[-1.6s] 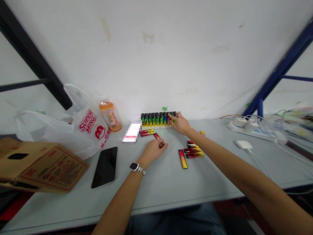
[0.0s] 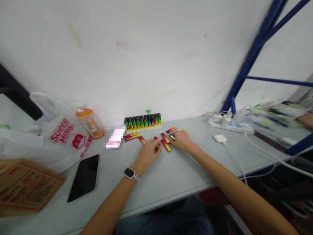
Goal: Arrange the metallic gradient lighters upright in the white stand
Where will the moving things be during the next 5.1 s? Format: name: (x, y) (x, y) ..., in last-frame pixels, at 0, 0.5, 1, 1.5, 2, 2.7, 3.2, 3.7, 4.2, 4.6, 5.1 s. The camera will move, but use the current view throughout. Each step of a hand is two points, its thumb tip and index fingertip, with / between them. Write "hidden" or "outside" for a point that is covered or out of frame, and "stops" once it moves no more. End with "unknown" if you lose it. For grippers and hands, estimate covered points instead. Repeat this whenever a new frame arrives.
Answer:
red-gold gradient lighter: (173, 138) (155, 130) (145, 135) (149, 140) (150, 140) (144, 144) (155, 120) stops
red-gold gradient lighter: (156, 142) (156, 142) (156, 142) (156, 142) (156, 142) (156, 142) (156, 142) (153, 143) (155, 139) (150, 136) (151, 133)
left hand: (160, 146)/(160, 148) (154, 131)/(155, 134) (148, 131)/(150, 133) (154, 137)/(150, 145) (155, 136)/(151, 145) (141, 132)/(148, 148) (153, 140)/(152, 142) (156, 145)/(153, 144) (153, 143)/(153, 144) (151, 140)/(151, 136) (154, 136)/(155, 133)
right hand: (171, 138)/(173, 139) (159, 125)/(158, 135) (161, 129)/(156, 134) (159, 132)/(155, 142) (158, 132)/(157, 144) (146, 147)/(145, 144) (155, 119)/(157, 118) (153, 119)/(154, 119) (153, 118)/(155, 118) (154, 120)/(155, 120) (147, 132)/(148, 135)

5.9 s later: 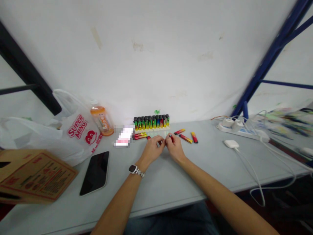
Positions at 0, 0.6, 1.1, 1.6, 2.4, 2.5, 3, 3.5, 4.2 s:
red-gold gradient lighter: (170, 139) (169, 139) (169, 138) (171, 126) (167, 122) stops
red-gold gradient lighter: (172, 139) (172, 139) (172, 139) (172, 139) (172, 139) (172, 139) (172, 139) (166, 130) (171, 136)
left hand: (166, 141)/(165, 146) (166, 140)/(166, 145) (164, 139)/(165, 143) (165, 140)/(164, 144) (164, 140)/(163, 143) (164, 140)/(164, 143) (164, 140)/(164, 143) (161, 137)/(160, 140) (162, 137)/(162, 142)
right hand: (167, 137)/(168, 143) (165, 137)/(168, 144) (165, 135)/(166, 138) (170, 122)/(170, 120) (169, 122)/(168, 118) (169, 123)/(168, 117) (169, 132)/(172, 130) (164, 127)/(166, 129) (168, 132)/(170, 139)

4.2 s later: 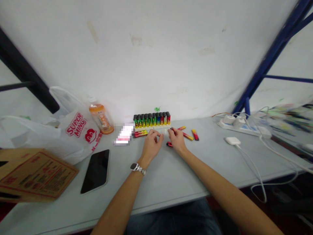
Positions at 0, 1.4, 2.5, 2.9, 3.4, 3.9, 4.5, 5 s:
red-gold gradient lighter: (172, 133) (172, 131) (169, 119) stops
red-gold gradient lighter: (172, 145) (172, 145) (173, 144) (172, 143) (162, 135) (160, 137) (159, 139) (157, 138)
left hand: (163, 135)/(162, 139) (165, 136)/(164, 141) (172, 147)/(173, 146) (169, 147)/(172, 145) (162, 133)/(160, 133) unknown
right hand: (168, 129)/(170, 136) (168, 127)/(168, 128) (170, 118)/(168, 117) (171, 118)/(169, 118) (167, 126)/(165, 124) (167, 129)/(162, 137) (165, 132)/(164, 146) (164, 133)/(164, 147)

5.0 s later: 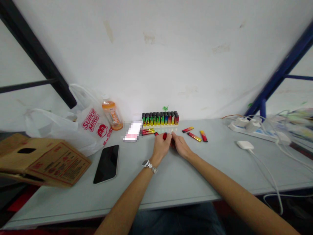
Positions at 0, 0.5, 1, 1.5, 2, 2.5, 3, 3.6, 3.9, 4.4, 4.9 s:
red-gold gradient lighter: (166, 136) (163, 138) (154, 127) (142, 122) stops
red-gold gradient lighter: (156, 134) (156, 134) (156, 134) (156, 134) (156, 134) (153, 133) (160, 139) (159, 132) (161, 137) stops
left hand: (170, 133)/(169, 142) (159, 127)/(163, 141) (149, 131)/(151, 138) (152, 140)/(148, 151) (153, 140)/(148, 151) (151, 139)/(148, 149) (147, 135)/(149, 147) (158, 124)/(159, 127) (159, 128)/(165, 141) (162, 130)/(164, 143) (160, 130)/(163, 143)
right hand: (172, 132)/(171, 145) (166, 138)/(163, 133) (154, 121)/(156, 120) (140, 120)/(140, 120) (140, 121)/(140, 122) (149, 131)/(150, 127) (159, 141)/(163, 141) (165, 134)/(167, 139) (167, 131)/(167, 141) (167, 130)/(167, 143) (167, 130)/(165, 143)

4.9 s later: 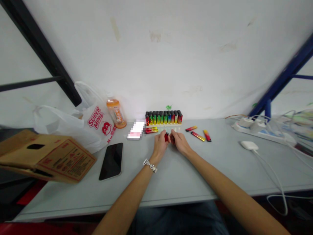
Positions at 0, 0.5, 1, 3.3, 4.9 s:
red-gold gradient lighter: (167, 137) (166, 136) (164, 126) (151, 120) (151, 120)
red-gold gradient lighter: (151, 132) (151, 132) hidden (166, 136) (165, 137)
left hand: (165, 129)/(168, 141) (164, 128)/(168, 140) (157, 130)/(159, 131) (165, 128)/(165, 140) (161, 132)/(164, 141)
right hand: (172, 129)/(170, 142) (171, 130)/(169, 135) (164, 121)/(165, 120) (168, 135)/(167, 145) (171, 133)/(167, 144)

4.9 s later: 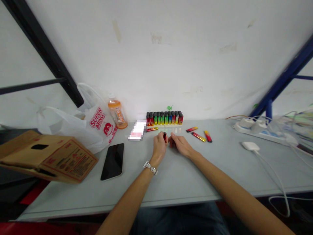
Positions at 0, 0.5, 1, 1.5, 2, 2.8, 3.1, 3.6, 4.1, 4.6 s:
red-gold gradient lighter: (166, 138) (163, 138) (155, 121) stops
red-gold gradient lighter: (152, 129) (152, 129) (150, 130) (150, 131) (160, 131) (168, 134) (169, 135) (171, 132) (172, 132) (175, 129)
left hand: (162, 132)/(165, 142) (157, 129)/(166, 138) (157, 139)/(155, 129) (155, 137)/(153, 129) (161, 138)/(162, 133) (161, 139)/(167, 135) (163, 136)/(166, 134) (165, 139)/(167, 135) (170, 135)/(170, 137) (175, 136)/(175, 138)
right hand: (172, 133)/(168, 144) (163, 133)/(164, 131) (154, 118)/(154, 118) (155, 119)/(154, 119) (163, 138)/(162, 133) (168, 137)/(172, 135) (170, 139)/(174, 139) (173, 135)/(174, 135) (174, 134)/(173, 135) (174, 129)/(173, 131)

